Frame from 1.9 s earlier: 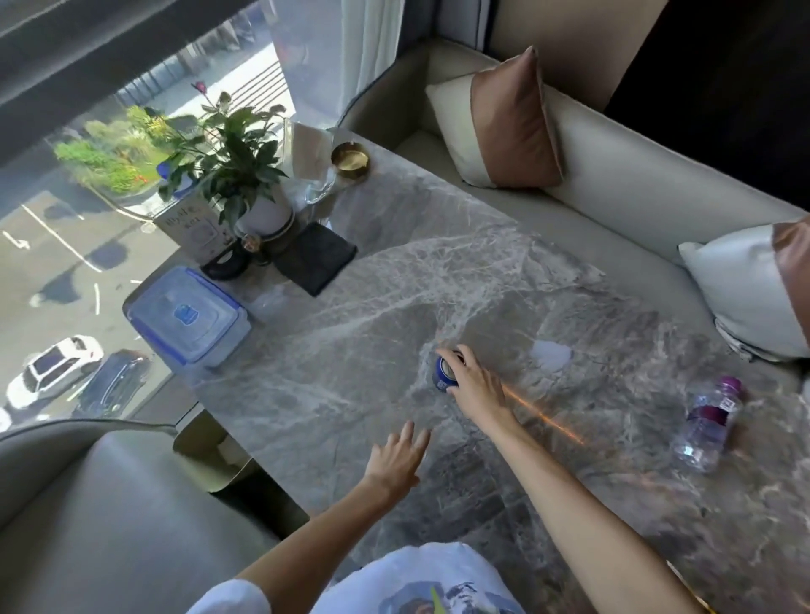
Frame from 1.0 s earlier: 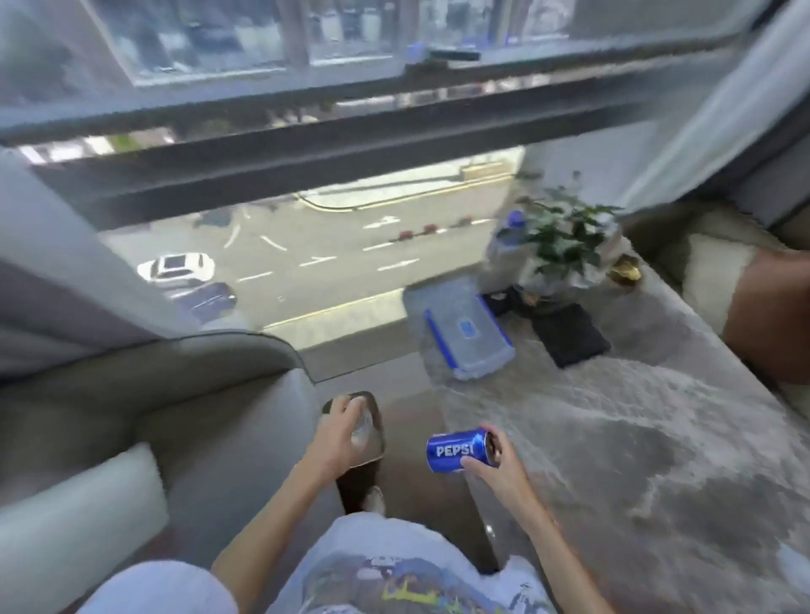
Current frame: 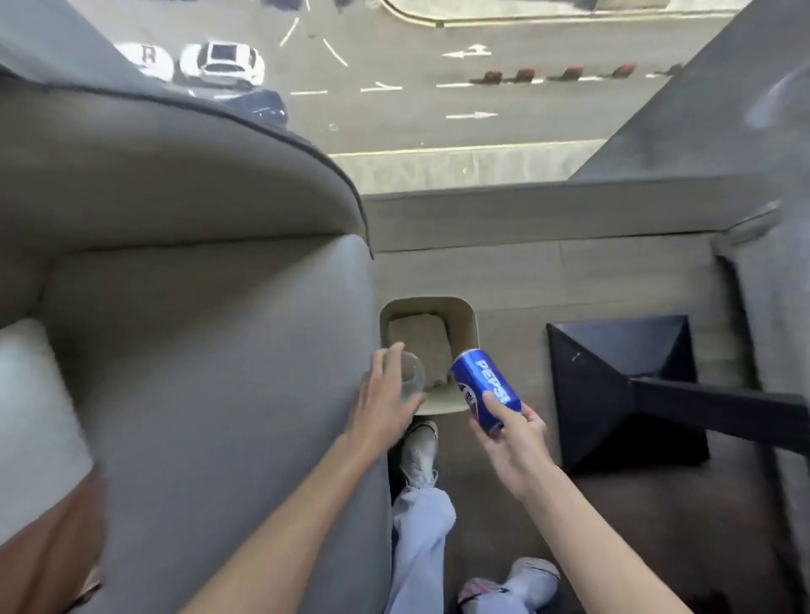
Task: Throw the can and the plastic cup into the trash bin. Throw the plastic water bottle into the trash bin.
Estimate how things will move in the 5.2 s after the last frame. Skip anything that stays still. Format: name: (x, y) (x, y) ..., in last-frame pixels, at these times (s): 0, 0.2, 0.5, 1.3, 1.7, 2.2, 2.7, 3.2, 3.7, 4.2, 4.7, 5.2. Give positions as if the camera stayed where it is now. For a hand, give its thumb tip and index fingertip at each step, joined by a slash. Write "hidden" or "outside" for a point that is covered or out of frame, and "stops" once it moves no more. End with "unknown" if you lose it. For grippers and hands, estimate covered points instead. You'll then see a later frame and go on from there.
blue Pepsi can: (486, 390) (462, 372) (447, 350) (431, 361) stops
clear plastic cup: (406, 373) (414, 352) (411, 338) hidden hidden hidden hidden hidden hidden hidden hidden hidden
left hand: (425, 393)/(404, 346) (437, 354)/(407, 345) (428, 332)/(400, 335) (430, 343)/(423, 331) (466, 443)/(434, 384) unknown
right hand: (482, 398)/(503, 400) (460, 370)/(462, 388) (444, 342)/(444, 358) (439, 360)/(456, 332) (484, 464)/(509, 383) unknown

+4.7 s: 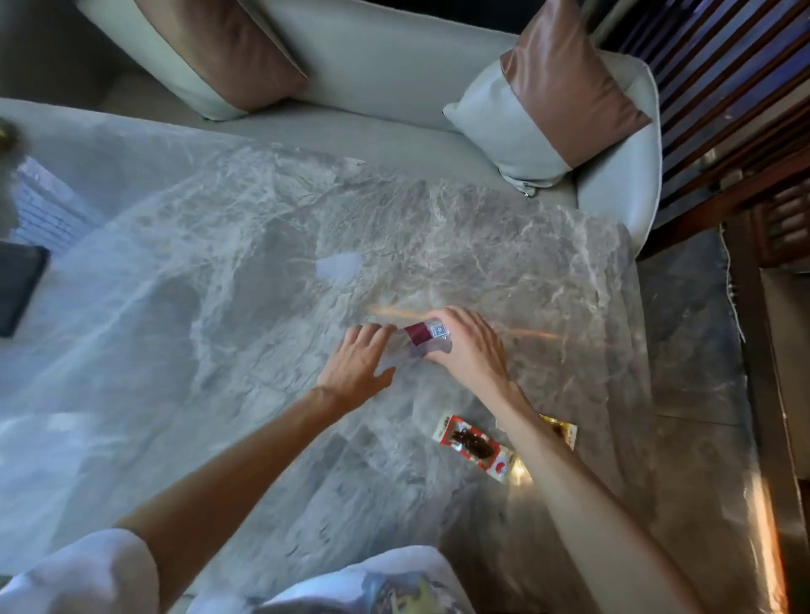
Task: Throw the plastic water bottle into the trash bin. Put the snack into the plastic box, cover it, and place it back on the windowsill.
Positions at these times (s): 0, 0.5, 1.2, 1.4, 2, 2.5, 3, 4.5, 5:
plastic water bottle with purple cap: (415, 337) (4, 453) outside outside outside (23, 579) (75, 547) hidden hidden
left hand: (394, 369)/(391, 325) outside outside outside outside (3, 594)/(9, 592) (71, 554)/(59, 572) outside (157, 515)/(175, 435)
right hand: (423, 358)/(428, 319) outside/(90, 360) outside outside outside (17, 590)/(8, 581) (65, 558)/(69, 541) (28, 584)/(50, 509) (235, 529)/(284, 466)

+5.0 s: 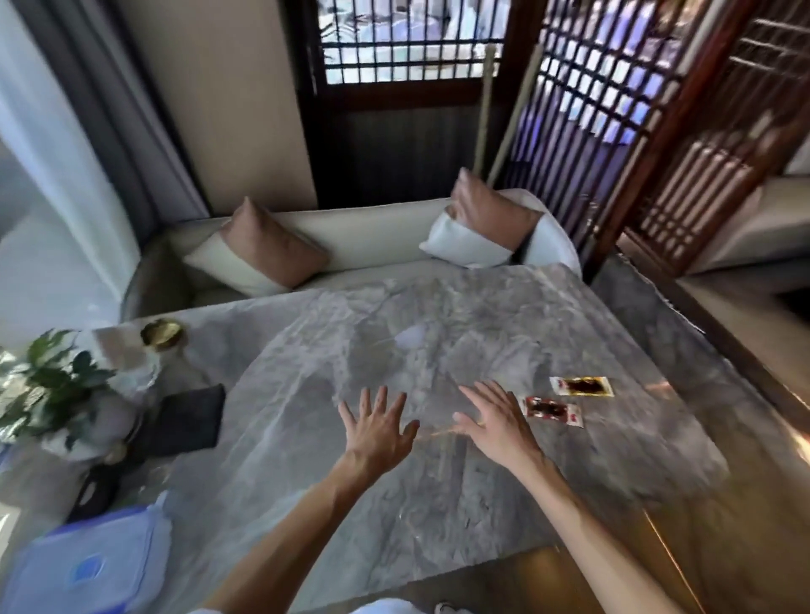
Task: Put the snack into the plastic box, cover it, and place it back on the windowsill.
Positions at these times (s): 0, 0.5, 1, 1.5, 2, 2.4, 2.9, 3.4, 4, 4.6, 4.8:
clear plastic box with blue clips: (91, 570) (91, 570) (91, 570) (91, 571) (315, 479) (423, 459) (418, 461) (417, 474) (419, 471) (422, 470) (412, 469)
clear box lid with blue label: (87, 567) (87, 567) (87, 567) (91, 565) (314, 473) (420, 452) (415, 455) (416, 469) (418, 465) (504, 438) (493, 455)
left hand: (417, 416)/(401, 388) (328, 422)/(311, 404) outside outside/(3, 609) (256, 508)/(254, 495) (388, 439)/(374, 422) (398, 475)/(388, 474) (389, 512)/(397, 504) (379, 438)/(374, 422) (375, 470)/(368, 455) (372, 487)/(364, 473)
right hand: (456, 412)/(462, 384) (393, 411)/(397, 383) (164, 511)/(188, 484) (132, 534)/(157, 524) (358, 473)/(365, 451) (473, 504)/(471, 495) (449, 438)/(450, 446) (465, 455)/(459, 461) (438, 457)/(444, 444) (528, 434)/(529, 431) (519, 449)/(517, 447)

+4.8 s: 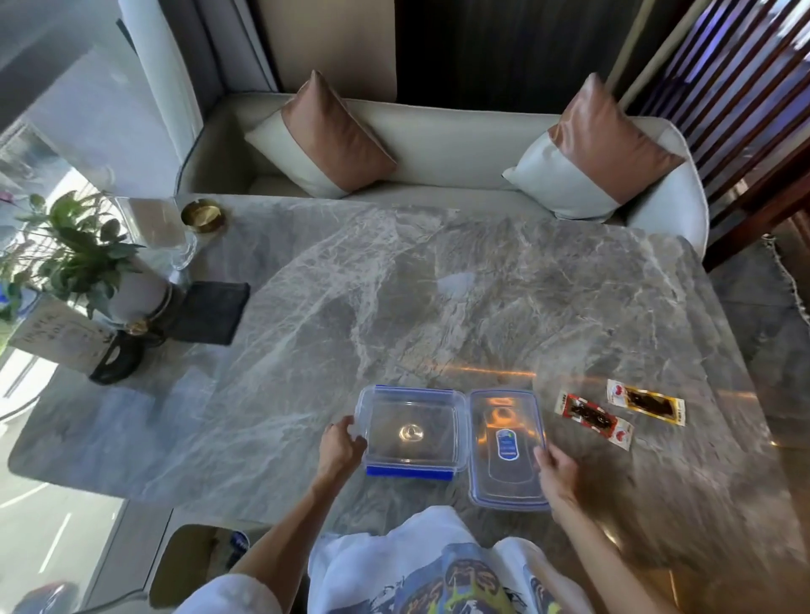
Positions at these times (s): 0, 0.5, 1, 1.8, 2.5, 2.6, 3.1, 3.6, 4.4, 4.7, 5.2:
clear plastic box with blue clips: (411, 433) (397, 429) (395, 427) stops
clear box lid with blue label: (506, 446) (482, 443) stops
red snack packet: (594, 419) (594, 419) (594, 419) (601, 419) (598, 422) (597, 420) (480, 377) (447, 392) (400, 414) (400, 422) hidden
yellow snack packet: (647, 403) (647, 403) (647, 403) (645, 400) (682, 416) (689, 417) (492, 396) (375, 419) (401, 431) (401, 442) (402, 446)
left hand: (360, 442)/(357, 423) (341, 438)/(347, 415) (341, 438)/(341, 425) (589, 399)/(588, 392) (606, 425)/(600, 414) (603, 422)/(601, 410) (466, 385)/(479, 384) (334, 420)/(353, 407) (364, 419)/(369, 422) (368, 427)/(372, 423) (366, 434)/(382, 401)
right hand: (538, 454)/(537, 449) (508, 451)/(515, 448) (480, 472)/(518, 440) (689, 399)/(677, 392) (696, 426)/(705, 427) (697, 428)/(703, 424) (525, 389)/(523, 372) (391, 411)/(388, 390) (428, 425)/(437, 414) (420, 432)/(433, 415) (421, 436)/(411, 402)

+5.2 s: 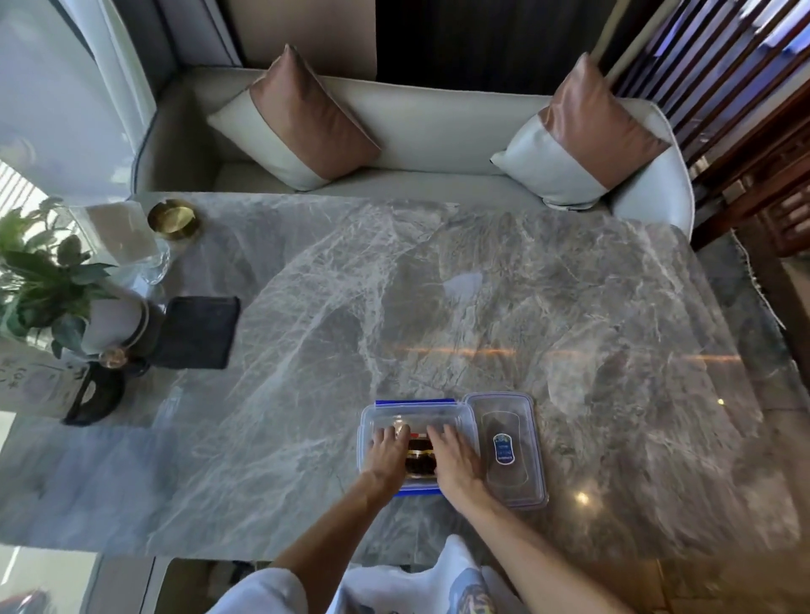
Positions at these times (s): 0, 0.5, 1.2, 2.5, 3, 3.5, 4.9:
clear box lid with blue label: (504, 448) (504, 448) (503, 449) (407, 423) (417, 437) stops
left hand: (390, 459)/(401, 420) (378, 452)/(389, 421) (442, 415)/(453, 399) (356, 433)/(347, 436) (368, 447)/(357, 448) (365, 451)/(355, 440) (413, 411)/(418, 388)
right hand: (448, 456)/(433, 420) (440, 442)/(435, 411) (525, 493)/(536, 483) (459, 428)/(464, 396) (468, 440)/(471, 410) (467, 439)/(472, 410) (428, 423)/(478, 442)

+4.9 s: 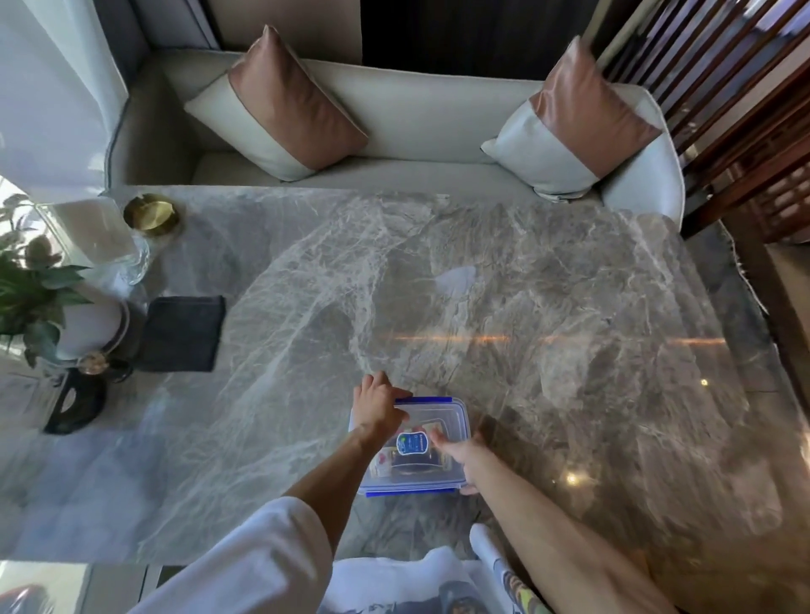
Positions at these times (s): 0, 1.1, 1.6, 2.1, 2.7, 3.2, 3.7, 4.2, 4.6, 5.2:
clear plastic box with blue clips: (411, 448) (412, 457) (412, 459) (413, 457) (400, 455) (446, 452) (401, 456) (143, 508) (28, 531) (0, 509)
clear box lid with blue label: (411, 443) (416, 450) (416, 452) (415, 451) (400, 447) (443, 445) (400, 449) (146, 501) (32, 522) (6, 500)
yellow snack packet: hidden hidden hidden hidden (388, 440) (425, 437) (395, 441) (192, 473) (106, 492) (92, 473)
left hand: (407, 412)/(411, 388) (378, 497)/(387, 450) (382, 496)/(390, 450) (375, 489)/(390, 449) (386, 460)/(364, 457) (420, 479)/(411, 447) (381, 492)/(376, 478) (153, 551)/(155, 551) (55, 561)/(68, 559) (8, 533)/outside
right hand: (422, 424)/(472, 440) (435, 447)/(463, 463) (409, 515)/(441, 444) (416, 502)/(439, 444) (439, 448)/(447, 414) (478, 462)/(485, 436) (442, 463)/(443, 439) (194, 472)/(186, 451) (71, 477)/(65, 456) (57, 483)/(113, 435)

